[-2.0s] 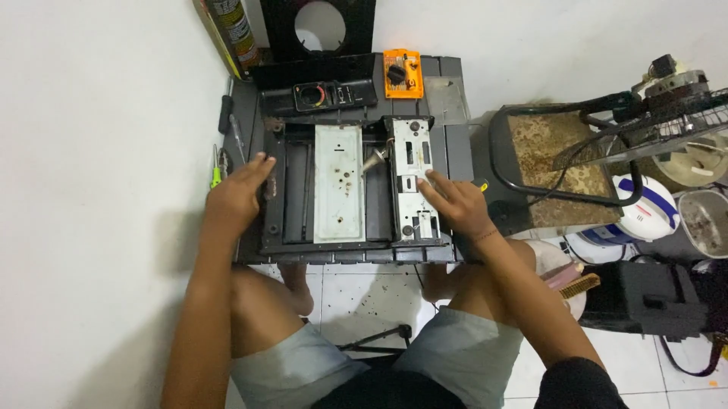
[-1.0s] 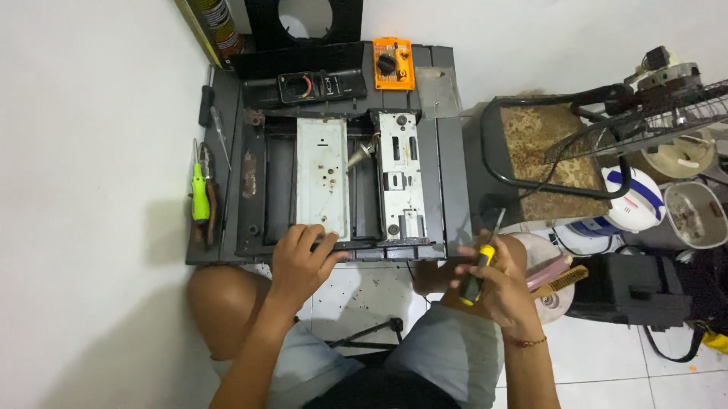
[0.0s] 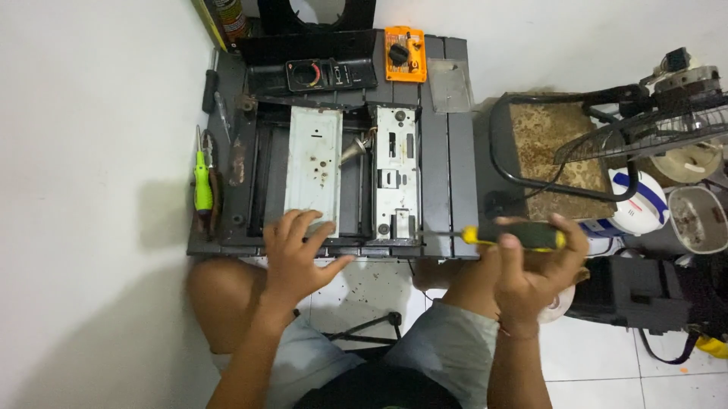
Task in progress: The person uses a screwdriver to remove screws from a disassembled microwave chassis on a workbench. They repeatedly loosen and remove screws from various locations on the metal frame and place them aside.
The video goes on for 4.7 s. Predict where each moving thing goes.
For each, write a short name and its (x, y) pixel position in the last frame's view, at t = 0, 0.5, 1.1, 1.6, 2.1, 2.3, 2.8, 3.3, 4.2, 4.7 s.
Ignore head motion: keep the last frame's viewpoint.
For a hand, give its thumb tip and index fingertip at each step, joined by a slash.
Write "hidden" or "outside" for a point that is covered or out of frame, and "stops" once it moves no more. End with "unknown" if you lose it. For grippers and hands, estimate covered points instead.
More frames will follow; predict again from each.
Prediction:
yellow and black screwdriver: (506, 235) (455, 224) (435, 227) (431, 226) (406, 203) (409, 200) (421, 192) (416, 194) (411, 195) (411, 199)
left hand: (351, 255)/(333, 228) (394, 249)/(387, 226) (395, 246)/(388, 224) (399, 248)/(389, 225) (397, 248)/(384, 229) (397, 247)/(388, 224) (398, 247)/(387, 225) (397, 246)/(387, 225) (384, 236)/(387, 231) (386, 239)/(389, 228)
right hand: (501, 234)/(552, 219) (450, 227)/(488, 202) (423, 232)/(450, 212) (428, 231)/(414, 232) (422, 213)/(398, 191) (442, 200)/(411, 168) (426, 193)/(425, 169) (454, 175)/(409, 170) (412, 196)/(421, 172) (442, 198)/(414, 166)

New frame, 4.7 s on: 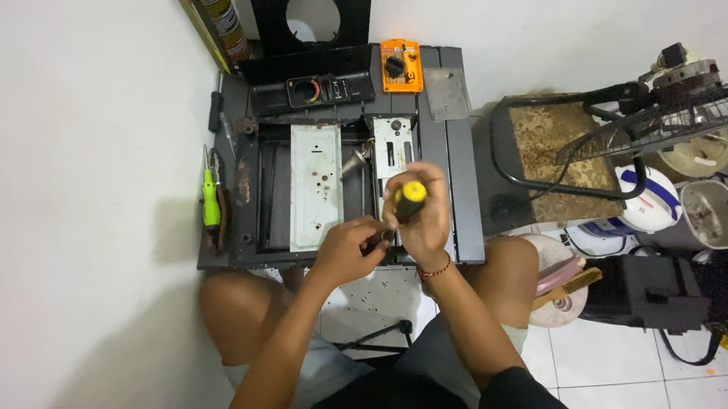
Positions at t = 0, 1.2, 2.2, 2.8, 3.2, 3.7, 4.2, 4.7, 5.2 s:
yellow and black screwdriver: (408, 201) (407, 200) (485, 190) (429, 193) (425, 199) stops
round black rubber foot with screw: (388, 235) (388, 236) (385, 237) (389, 234) (383, 234) (382, 238) (379, 238) (451, 139) (443, 128)
left hand: (388, 243)/(391, 231) (389, 243)/(391, 232) (386, 242)/(392, 229) (386, 240)/(393, 227) (382, 240)/(390, 226) (383, 237)/(390, 224) (378, 244)/(384, 217) (385, 248)/(390, 227) (381, 246)/(391, 230)
right hand: (438, 199)/(411, 170) (429, 204)/(401, 182) (510, 183)/(506, 166) (421, 177)/(434, 180) (442, 205)/(448, 193) (389, 246)/(383, 228) (380, 245)/(375, 229) (452, 140)/(457, 131) (444, 132)/(451, 125)

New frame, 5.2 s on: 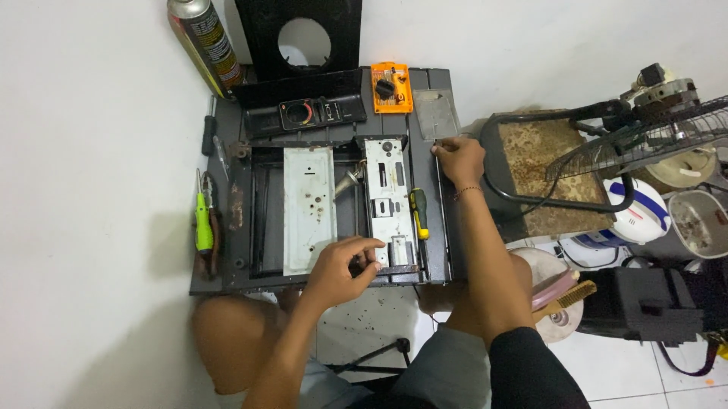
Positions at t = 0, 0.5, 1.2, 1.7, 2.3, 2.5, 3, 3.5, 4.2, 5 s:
yellow and black screwdriver: (420, 215) (418, 208) (474, 119) (438, 105) (424, 108) (420, 110) (400, 103) (400, 103) (394, 97) (401, 94)
black and white metal chassis: (320, 211) (319, 208) (322, 222) stops
left hand: (376, 264)/(386, 248) (390, 278)/(373, 269) (390, 296)/(368, 289) (391, 297)/(371, 288) (391, 300)/(367, 291) (396, 297)/(371, 288) (393, 291)/(370, 285) stops
right hand: (435, 149)/(442, 142) (414, 221)/(432, 210) (445, 143)/(452, 132) (414, 129)/(426, 110) (397, 135)/(441, 86) (397, 127)/(434, 93) (410, 78)/(406, 80) (412, 77)/(407, 87) (422, 64)/(388, 84) (432, 63)/(398, 70)

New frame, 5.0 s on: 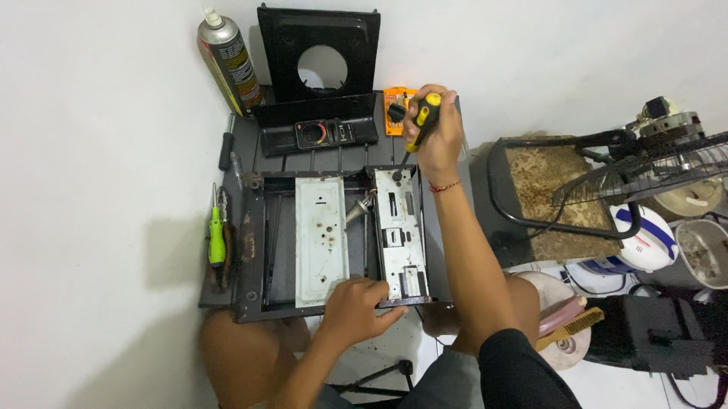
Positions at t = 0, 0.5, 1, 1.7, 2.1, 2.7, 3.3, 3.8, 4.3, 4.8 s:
yellow and black screwdriver: (423, 122) (421, 124) (418, 126) (429, 125) (424, 122) (427, 121) (467, 133) (422, 203) (422, 218) (422, 218)
right hand: (453, 93)/(419, 98) (419, 101)/(430, 103) (433, 102)/(430, 107) (427, 105)/(437, 107) (425, 108)/(432, 104) (417, 114)/(434, 106) (477, 111)/(467, 112) (410, 205)/(427, 206) (420, 179)/(428, 173) (394, 175)/(401, 180)

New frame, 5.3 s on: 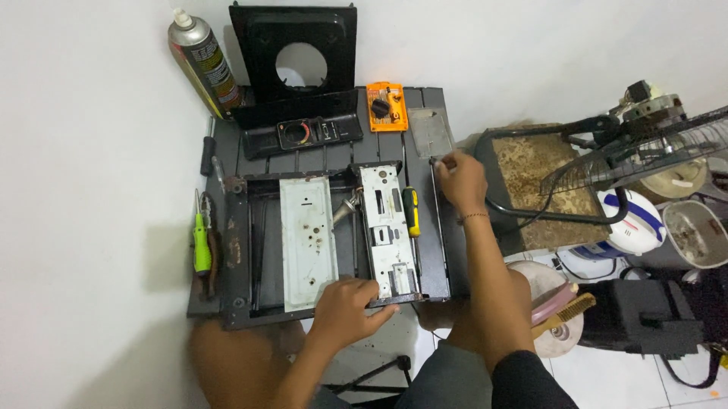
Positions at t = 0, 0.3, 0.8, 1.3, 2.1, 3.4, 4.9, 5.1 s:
yellow and black screwdriver: (411, 214) (411, 214) (411, 214) (415, 209) (393, 218) (269, 289) (253, 285) (257, 279)
black and white metal chassis: (318, 244) (318, 243) (318, 243) (324, 236) (324, 236) (337, 246) (341, 241) (343, 239)
left hand: (395, 307)/(363, 307) (395, 307)/(365, 307) (395, 306)/(366, 306) (281, 303)/(226, 277) (306, 298)/(270, 271) (284, 289)/(275, 291) (277, 283)/(271, 297) (287, 286)/(272, 298)
right hand: (438, 163)/(443, 165) (432, 168)/(437, 163) (431, 170)/(439, 163) (410, 228)/(421, 221) (362, 248)/(372, 212) (238, 298)/(241, 282) (245, 306)/(241, 272) (260, 256)/(229, 277)

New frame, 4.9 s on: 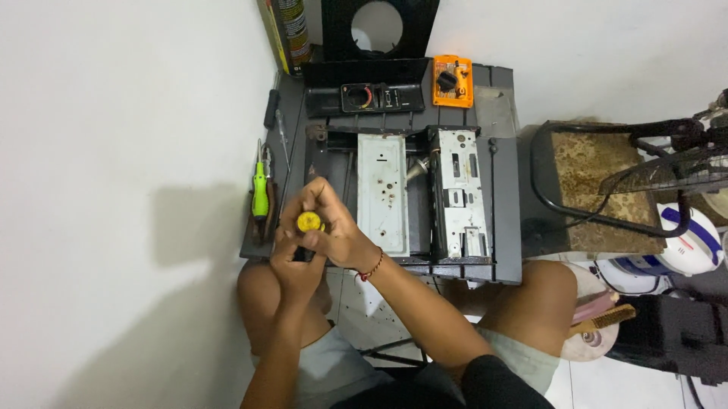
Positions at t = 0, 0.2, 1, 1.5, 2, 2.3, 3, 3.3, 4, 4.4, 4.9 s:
yellow and black screwdriver: (309, 224) (311, 221) (306, 217) (305, 217) (309, 227) (313, 218) (307, 223) (318, 235) (314, 218) stops
left hand: (322, 232)/(314, 245) (330, 238)/(314, 246) (326, 230)/(318, 230) (327, 234)/(315, 239) (328, 237)/(313, 244) (327, 235)/(316, 245) (327, 235)/(316, 243) (313, 252)/(315, 227) (322, 238)/(315, 243) (317, 237)/(316, 244) (319, 235)/(311, 249)
right hand: (307, 237)/(302, 208) (322, 196)/(289, 212) (310, 221)/(289, 204) (318, 200)/(283, 209) (341, 225)/(297, 201) (329, 218)/(297, 204) (325, 199)/(289, 215) (291, 264)/(322, 201) (337, 233)/(321, 193) (336, 228)/(319, 191) (316, 218)/(315, 197)

